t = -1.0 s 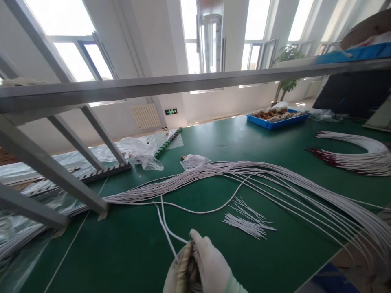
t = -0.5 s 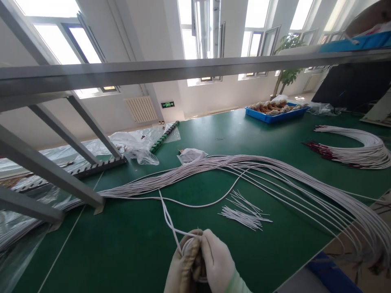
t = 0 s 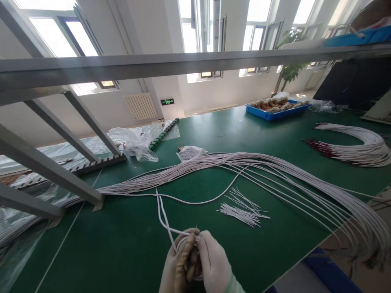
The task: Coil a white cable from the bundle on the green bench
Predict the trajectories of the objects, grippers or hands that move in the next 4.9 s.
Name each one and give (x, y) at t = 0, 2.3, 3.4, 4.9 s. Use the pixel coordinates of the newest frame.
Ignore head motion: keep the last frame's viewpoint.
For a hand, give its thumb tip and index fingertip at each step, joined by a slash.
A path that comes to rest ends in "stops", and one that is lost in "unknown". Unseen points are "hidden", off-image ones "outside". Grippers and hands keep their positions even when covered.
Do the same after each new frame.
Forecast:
white cable: (191, 257) (198, 269) (192, 266) (196, 274)
white twist tie: hidden (194, 267) (200, 235) (198, 245)
left hand: (189, 239)/(190, 235) (198, 255)/(192, 242) (196, 251)/(192, 238) (199, 248)/(194, 237)
right hand: (199, 239)/(192, 252) (205, 250)/(199, 257) (199, 260)/(189, 243) (195, 236)/(191, 240)

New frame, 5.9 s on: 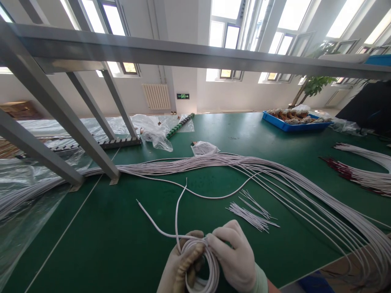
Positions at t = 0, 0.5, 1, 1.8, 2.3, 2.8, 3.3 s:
white twist tie: (206, 239) (208, 248) (216, 253) (211, 250) (207, 248) (216, 261) (210, 245)
right hand: (212, 239)/(212, 242) (210, 247)/(208, 247) (218, 249)/(216, 252) (214, 238)/(218, 251) (221, 222)/(214, 222) (214, 258)/(219, 261) (214, 249)/(209, 237)

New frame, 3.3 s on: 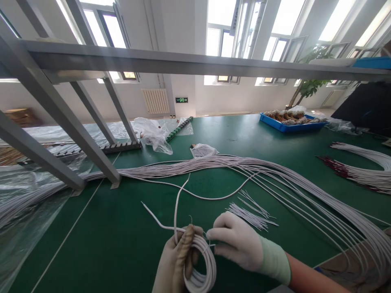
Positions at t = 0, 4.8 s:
white cable: (199, 264) (208, 248)
left hand: (204, 235)/(202, 234) (200, 220)/(205, 223)
right hand: (214, 247)/(209, 236) (241, 220)/(238, 221)

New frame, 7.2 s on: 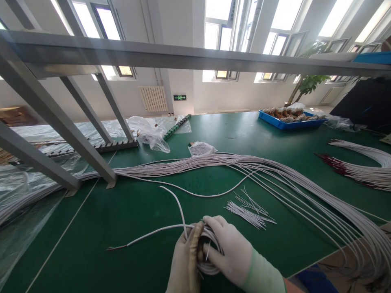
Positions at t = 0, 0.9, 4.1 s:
white cable: (206, 251) (207, 256) (201, 262)
white twist tie: (208, 251) (211, 224) (210, 241)
left hand: (207, 237)/(205, 228) (211, 234)/(208, 232) (199, 223)/(204, 233)
right hand: (206, 246)/(202, 220) (212, 234)/(198, 226) (212, 248)/(206, 243)

